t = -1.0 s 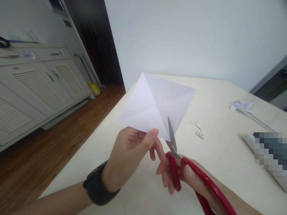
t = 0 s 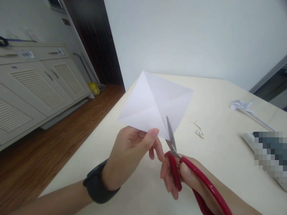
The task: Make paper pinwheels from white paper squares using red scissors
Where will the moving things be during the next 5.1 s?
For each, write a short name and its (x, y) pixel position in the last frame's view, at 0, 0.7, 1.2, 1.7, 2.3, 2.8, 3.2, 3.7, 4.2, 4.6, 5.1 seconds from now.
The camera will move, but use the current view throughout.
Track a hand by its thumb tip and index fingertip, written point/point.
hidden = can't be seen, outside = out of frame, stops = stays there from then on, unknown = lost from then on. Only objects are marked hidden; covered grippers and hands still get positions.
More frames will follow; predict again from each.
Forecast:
left hand: (160, 131)/(163, 159) (160, 130)/(163, 159) (160, 130)/(162, 158) (159, 130)/(162, 159) (161, 128)/(164, 158) (159, 129)/(162, 158) (158, 130)/(161, 160) (159, 131)/(161, 163) (160, 131)/(160, 162) (161, 130)/(160, 166) (161, 130)/(160, 166)
right hand: (176, 158)/(163, 179) (178, 158)/(166, 185) (177, 159)/(166, 186) (177, 162)/(168, 188) (178, 160)/(167, 185) (178, 161)/(167, 186) (179, 162)/(169, 189) (180, 161)/(168, 189) (180, 161)/(167, 188) (181, 161)/(169, 189) (183, 159)/(168, 189)

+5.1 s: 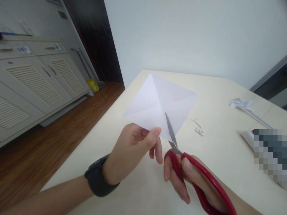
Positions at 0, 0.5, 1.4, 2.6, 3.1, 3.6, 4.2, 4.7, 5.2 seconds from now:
creased white paper square: (160, 106) (161, 108) (160, 106) (162, 108) (163, 109) stops
left hand: (161, 128)/(160, 162) (162, 128)/(160, 163) (162, 129)/(160, 163) (163, 131)/(162, 166) (164, 133)/(162, 167) (164, 134)/(161, 168) stops
right hand: (182, 156)/(167, 184) (180, 155)/(166, 181) (181, 157)/(167, 183) (179, 153)/(170, 182) (181, 151)/(172, 183) (178, 155)/(169, 182) (178, 154)/(169, 182) (178, 153)/(170, 182) (180, 153)/(175, 185)

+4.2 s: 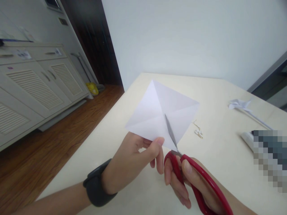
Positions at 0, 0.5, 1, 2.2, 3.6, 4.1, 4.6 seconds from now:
creased white paper square: (162, 113) (164, 115) (163, 114) (163, 115) (169, 119) stops
left hand: (164, 139)/(162, 174) (165, 139)/(163, 174) (165, 139)/(163, 172) (165, 139)/(163, 173) (169, 146)/(164, 181) (169, 145)/(162, 180) (167, 145)/(161, 179)
right hand: (180, 158)/(171, 189) (179, 157)/(173, 188) (182, 158)/(178, 192) (183, 157)/(179, 191) (181, 149)/(184, 190) (181, 150)/(180, 185) (179, 155)/(182, 191)

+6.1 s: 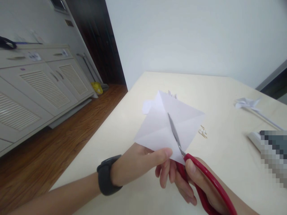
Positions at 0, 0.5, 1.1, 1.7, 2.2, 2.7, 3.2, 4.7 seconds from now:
creased white paper square: (170, 125) (167, 129) (167, 128) (148, 114) (178, 158) (176, 144) (177, 137) (158, 121)
red-handled scissors: (185, 158) (183, 159) (184, 159) (178, 169) (215, 132) (213, 137) (211, 145) (190, 136)
left hand: (172, 148)/(162, 183) (166, 140)/(164, 173) (167, 135)/(166, 167) (148, 122)/(145, 146) (167, 160)/(174, 157) (154, 125)/(178, 138) (185, 155)/(190, 188) (168, 134)/(162, 148)
right hand: (184, 155)/(179, 192) (179, 154)/(170, 180) (180, 157)/(168, 178) (174, 175)/(171, 196) (213, 132)/(203, 149) (195, 149)/(202, 160) (192, 147)/(194, 159) (202, 135)/(183, 149)

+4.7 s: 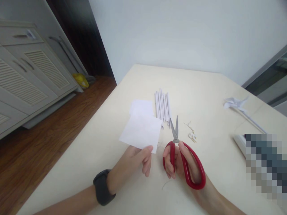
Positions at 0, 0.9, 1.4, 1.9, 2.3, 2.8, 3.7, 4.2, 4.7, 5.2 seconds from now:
creased white paper square: (142, 131) (139, 130) (136, 130) (138, 130) (140, 133) (139, 131) (132, 126) (139, 128) (146, 135) (136, 128)
red-handled scissors: (178, 148) (174, 148) (177, 153) (174, 167) (172, 167) (177, 166) (163, 173) (171, 148) (191, 183) (191, 177)
left hand: (153, 146)/(146, 166) (151, 144)/(145, 168) (148, 143)/(144, 168) (152, 147)/(146, 173) (153, 150)/(146, 173) (151, 145)/(146, 171) (145, 140)/(142, 163) (150, 143)/(143, 168) (167, 156)/(160, 177) (155, 143)/(151, 163)
right hand: (190, 147)/(170, 164) (185, 148)/(166, 171) (181, 153)/(164, 165) (176, 164)/(159, 180) (172, 164)/(157, 181) (179, 162)/(165, 179) (162, 171)/(149, 188) (183, 146)/(161, 165) (203, 176)/(174, 208) (208, 164)/(185, 204)

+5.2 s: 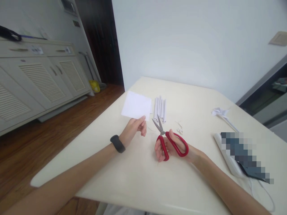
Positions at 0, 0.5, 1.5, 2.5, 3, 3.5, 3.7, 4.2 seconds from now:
creased white paper square: (137, 106) (145, 115) (142, 118) (147, 118) (147, 117) (148, 119) stops
red-handled scissors: (165, 136) (161, 144) (161, 140) (171, 140) (168, 142) stops
left hand: (147, 117)/(142, 128) (152, 129)/(147, 142) (149, 131)/(144, 145) (161, 133)/(149, 145) (160, 132)/(151, 144) (159, 135)/(151, 146) stops
right hand: (174, 129)/(159, 151) (171, 136)/(152, 158) (173, 132)/(152, 152) (173, 141)/(163, 154) (172, 143)/(163, 157) (171, 146)/(159, 155) (170, 145)/(158, 155) (170, 145)/(160, 158)

